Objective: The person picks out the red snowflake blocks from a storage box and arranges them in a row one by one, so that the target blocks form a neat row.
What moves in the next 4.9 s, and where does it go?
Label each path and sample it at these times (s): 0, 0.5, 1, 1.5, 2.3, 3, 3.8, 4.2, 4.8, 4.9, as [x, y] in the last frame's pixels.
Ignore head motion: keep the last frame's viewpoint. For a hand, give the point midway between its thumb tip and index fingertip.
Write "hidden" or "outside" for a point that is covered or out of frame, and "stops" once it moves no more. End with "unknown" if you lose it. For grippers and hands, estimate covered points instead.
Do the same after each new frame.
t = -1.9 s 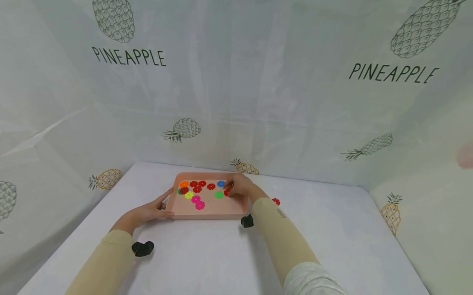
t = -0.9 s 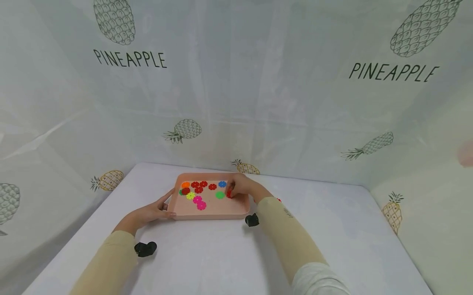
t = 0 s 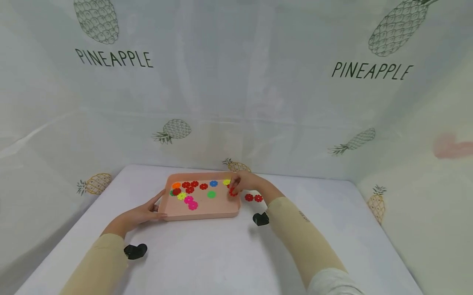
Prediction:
red snowflake block: [233, 192] [242, 193] [254, 193] [266, 195] [278, 198] stops
right hand: [231, 193] [242, 193] [254, 195] [267, 196] [280, 198] [279, 200] [279, 200] [280, 200] [273, 192] [270, 191]

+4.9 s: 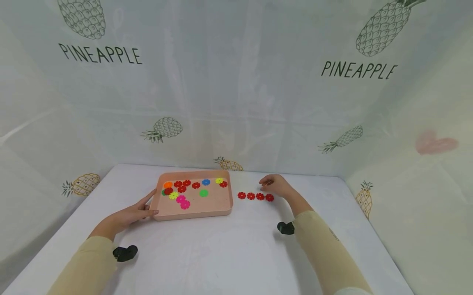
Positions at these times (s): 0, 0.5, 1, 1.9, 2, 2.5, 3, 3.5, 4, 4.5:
right hand: [262, 188] [246, 184] [233, 182] [225, 184] [224, 185] [222, 187] [222, 186] [223, 189] [225, 188] [228, 183]

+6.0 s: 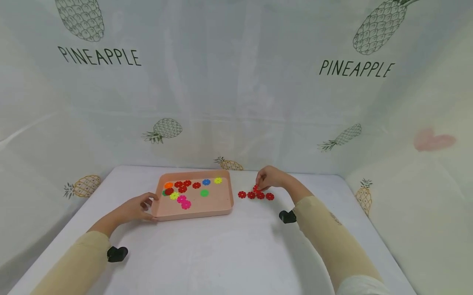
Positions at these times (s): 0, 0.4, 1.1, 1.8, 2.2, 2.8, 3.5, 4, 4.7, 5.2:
red snowflake block: [256, 189] [266, 191] [276, 196] stops
left hand: [156, 212] [154, 215] [152, 219] [153, 223] [154, 228] [155, 205] [152, 209] stops
right hand: [259, 189] [269, 192] [278, 195] [282, 197] [281, 199] [282, 200] [266, 188] [239, 186] [209, 188] [197, 190]

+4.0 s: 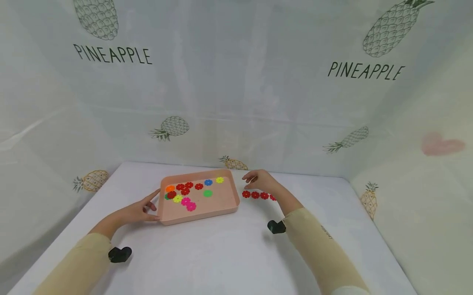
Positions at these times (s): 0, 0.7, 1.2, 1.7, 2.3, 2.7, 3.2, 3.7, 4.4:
right hand: [244, 186] [214, 186] [202, 188] stops

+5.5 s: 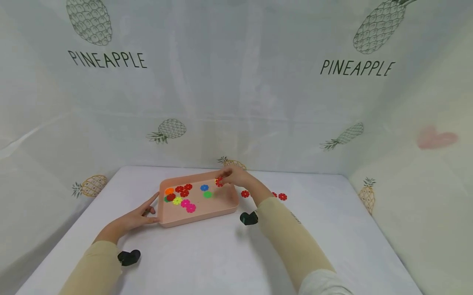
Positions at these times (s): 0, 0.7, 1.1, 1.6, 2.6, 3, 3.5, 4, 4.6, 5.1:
red snowflake block: [220, 183] [246, 182] [261, 183] [276, 188] [292, 196] stops
right hand: [218, 181] [245, 181] [260, 183] [278, 189] [294, 195] [294, 195] [294, 196] [294, 197] [294, 198] [293, 192]

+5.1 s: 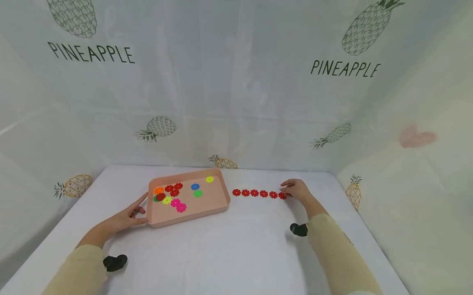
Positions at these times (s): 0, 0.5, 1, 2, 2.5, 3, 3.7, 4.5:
right hand: [284, 189] [268, 182] [244, 183] [202, 188] [183, 191] [171, 197] [158, 201] [157, 201]

